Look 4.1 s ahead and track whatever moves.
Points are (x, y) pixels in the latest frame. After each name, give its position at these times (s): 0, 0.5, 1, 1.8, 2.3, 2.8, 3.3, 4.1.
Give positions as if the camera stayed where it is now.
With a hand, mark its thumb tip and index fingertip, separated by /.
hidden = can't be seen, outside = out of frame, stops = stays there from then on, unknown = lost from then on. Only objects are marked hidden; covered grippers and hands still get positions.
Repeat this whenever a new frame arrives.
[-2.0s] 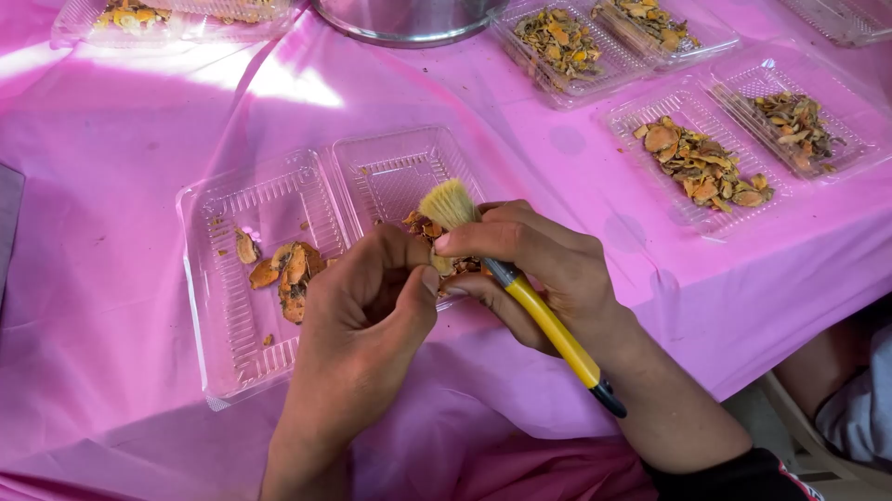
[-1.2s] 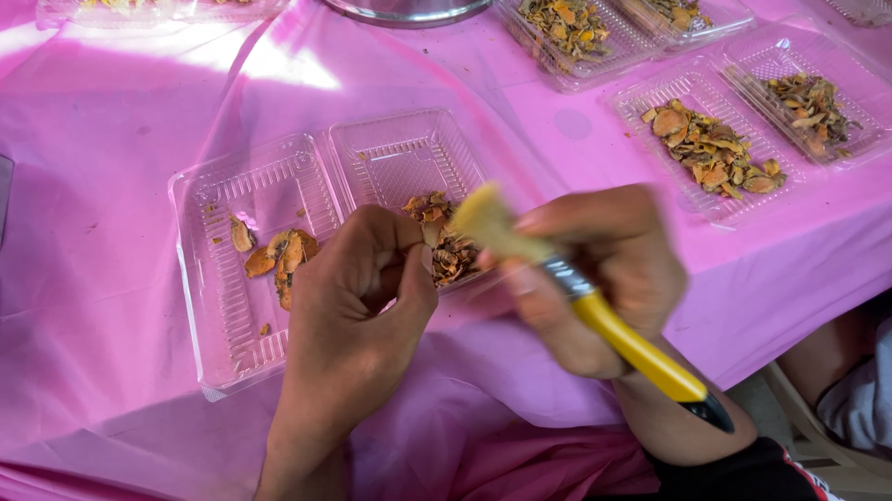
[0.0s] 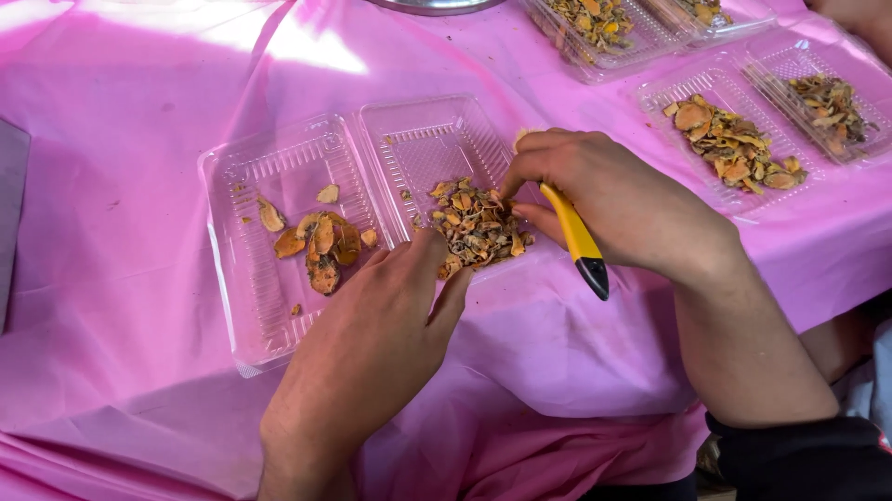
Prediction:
yellow-handled paintbrush: (563, 213) (590, 203) (609, 262) (603, 292) (625, 279) (562, 234) (591, 223) (577, 246)
thin orange dried root slice: hidden (458, 213) (449, 226) (447, 217) (454, 209) (477, 229) (503, 221) hidden
left hand: (468, 278)/(440, 295) (448, 236)/(448, 232) (436, 231)/(431, 254) (443, 238)/(435, 261) (439, 238)/(443, 228) (470, 239)/(456, 267) (485, 260)/(499, 245) (464, 239)/(457, 268)
right hand: (509, 217)/(505, 208) (470, 203)/(467, 202) (528, 248)/(573, 177) (523, 265)/(517, 232) (556, 260)/(554, 217) (492, 233)/(493, 205) (520, 228)/(511, 211) (500, 263)/(500, 256)

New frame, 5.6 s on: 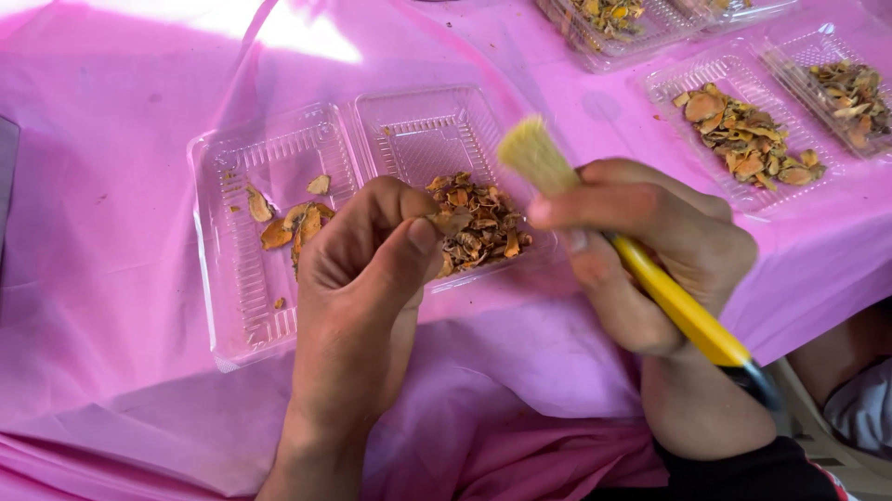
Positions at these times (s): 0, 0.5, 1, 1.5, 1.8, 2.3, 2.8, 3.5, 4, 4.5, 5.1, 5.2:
yellow-handled paintbrush: (636, 262) (595, 248) (634, 336) (655, 240) (588, 217) (551, 231) (594, 256) (679, 333) (648, 309) (618, 261) (675, 281) (705, 330)
dark tapered dried root piece: (452, 221) (489, 218) (455, 244) (369, 221) (258, 189) stops
small dried root chip: hidden hidden hidden hidden hidden hidden (482, 258) (451, 251) (450, 254) (476, 268) hidden hidden
left hand: (427, 223)/(417, 255) (456, 231)/(437, 169) (438, 269)/(454, 258) (350, 254)/(362, 267) (319, 265)/(271, 258) (429, 257)/(408, 279) (482, 272)/(484, 283) (444, 276)/(438, 292) (447, 276)/(433, 303) (478, 287)/(467, 289) (469, 303)/(467, 312) (462, 284)/(459, 299)
right hand: (573, 237)/(547, 208) (516, 228)/(510, 216) (547, 304)/(538, 268) (562, 204)/(555, 183) (508, 202)/(488, 204) (478, 237)/(488, 238) (498, 255)/(491, 254) (584, 310)/(588, 250) (562, 272)/(538, 266) (537, 264)/(526, 243) (575, 253)/(555, 174) (613, 302)/(638, 231)

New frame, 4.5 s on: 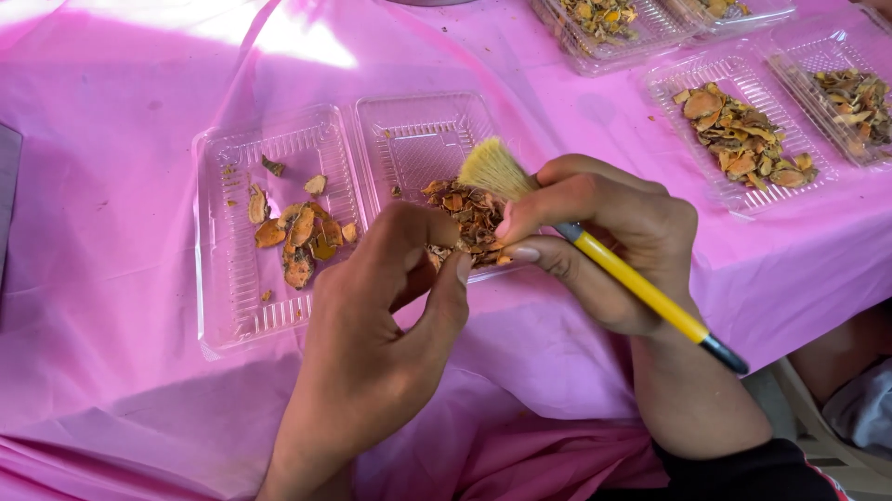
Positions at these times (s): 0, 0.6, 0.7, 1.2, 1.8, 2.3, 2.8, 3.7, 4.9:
yellow-handled paintbrush: (592, 249) (638, 267) (659, 312) (645, 255) (533, 242) (542, 216) (552, 234) (541, 239) (603, 262)
small dried root chip: hidden hidden hidden hidden hidden hidden (446, 229) (410, 226) hidden
left hand: (462, 265)/(451, 266) (456, 282)/(449, 286) (451, 264)/(444, 274) (396, 257)/(394, 267) (389, 246)/(370, 277) (432, 248)/(422, 261) (443, 270)/(436, 273) (409, 256)/(387, 269) (417, 262)/(417, 261)
right hand: (516, 247)/(511, 229) (548, 236)/(538, 164) (579, 283)/(606, 219) (552, 242)/(546, 221) (458, 260)/(446, 250) (449, 222)/(449, 223) (458, 227)/(451, 238) (462, 210)/(488, 147) (572, 243)/(538, 224)

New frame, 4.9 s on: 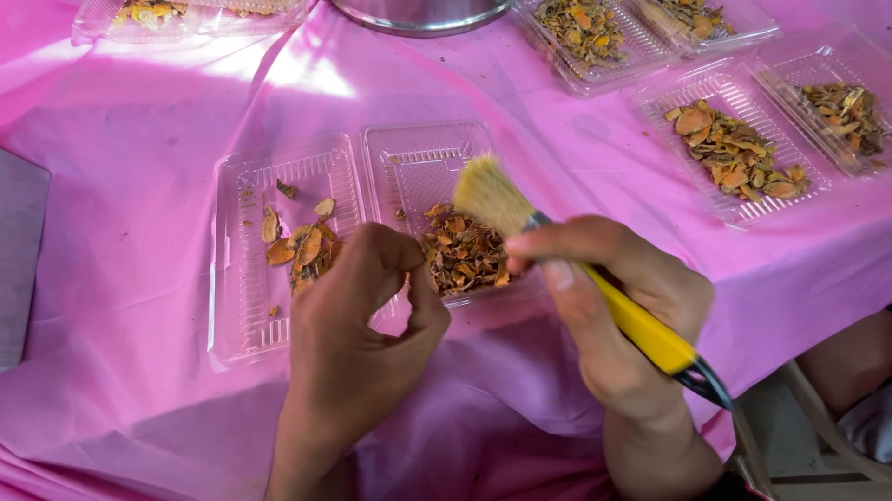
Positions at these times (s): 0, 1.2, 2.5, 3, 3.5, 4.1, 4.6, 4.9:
yellow-handled paintbrush: (588, 278) (618, 308) (533, 240) (535, 234) (514, 249) (564, 309) (585, 305) (569, 294)
left hand: (413, 282)/(412, 282) (433, 277)/(426, 300) (441, 289)/(434, 304) (449, 285)/(438, 301) (436, 278)/(426, 294) (429, 270)/(421, 282) (423, 271)/(414, 285) (416, 272)/(420, 283)
right hand: (557, 261)/(526, 244) (588, 309)/(592, 260) (514, 277)/(495, 282) (483, 263)/(480, 262) (434, 251)/(442, 241) (519, 305)/(509, 252) (530, 293)/(537, 248) (514, 284)/(503, 262)

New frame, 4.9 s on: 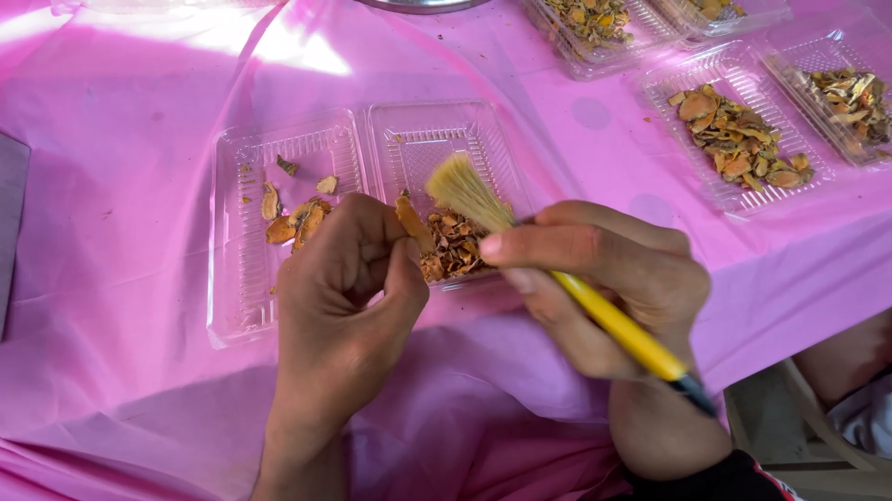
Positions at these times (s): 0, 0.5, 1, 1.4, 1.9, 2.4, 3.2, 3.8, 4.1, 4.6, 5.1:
yellow-handled paintbrush: (563, 278) (555, 255) (576, 257) (617, 287) (584, 321) (541, 192) (521, 202) (541, 259) (569, 327) (581, 296) (533, 283)
long orange dried root slice: (411, 221) (463, 267) (460, 277) (434, 260) (399, 223) hidden hidden hidden hidden hidden hidden
left hand: (407, 253)/(411, 265) (423, 275)/(425, 270) (446, 296)/(445, 307) (420, 279)/(418, 285) (391, 251)/(394, 256) (378, 237)/(373, 242) (418, 247)/(418, 249) (440, 258)/(439, 259) (416, 256)/(417, 267) (421, 260)/(423, 271) (435, 249)/(433, 271)
right hand: (507, 267)/(496, 244) (496, 264)/(482, 247) (517, 245)/(513, 202) (556, 277)/(570, 225) (511, 322)/(489, 301) (510, 220)/(475, 193) (447, 210)/(447, 206) (457, 239)/(446, 219) (499, 305)/(488, 284) (517, 275)/(510, 245) (465, 262)/(461, 243)

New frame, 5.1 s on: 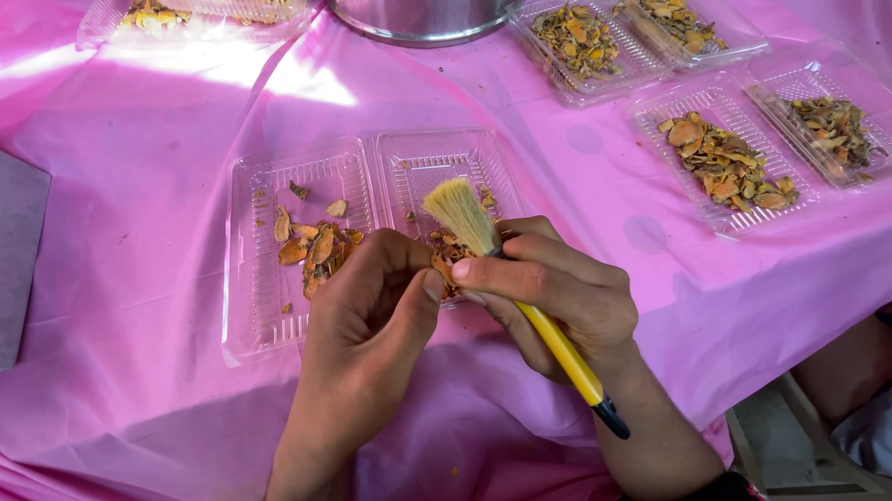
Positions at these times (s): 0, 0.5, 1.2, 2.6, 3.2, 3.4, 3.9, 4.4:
yellow-handled paintbrush: (527, 306) (539, 297) (558, 324) (555, 274) (547, 279) (585, 329) (561, 331) (531, 310)
orange-brown dried root slice: (443, 270) (467, 282) hidden hidden hidden hidden hidden hidden
tan dried root sliver: hidden hidden hidden (462, 264) (448, 264) (435, 265) (424, 266) (464, 311)
left hand: (435, 275)/(433, 295) (454, 306)/(458, 311) (428, 285)/(416, 303) (459, 279)/(459, 288) (441, 281)/(434, 291) (427, 283)/(419, 293) (419, 275)/(409, 294) (453, 307)/(446, 335)
right hand: (463, 286)/(459, 269) (475, 272)/(472, 262) (503, 311)/(506, 269) (469, 267)/(466, 253) (463, 262)/(466, 244) (528, 299)/(562, 232) (503, 289)/(486, 286) (472, 285)/(454, 283)

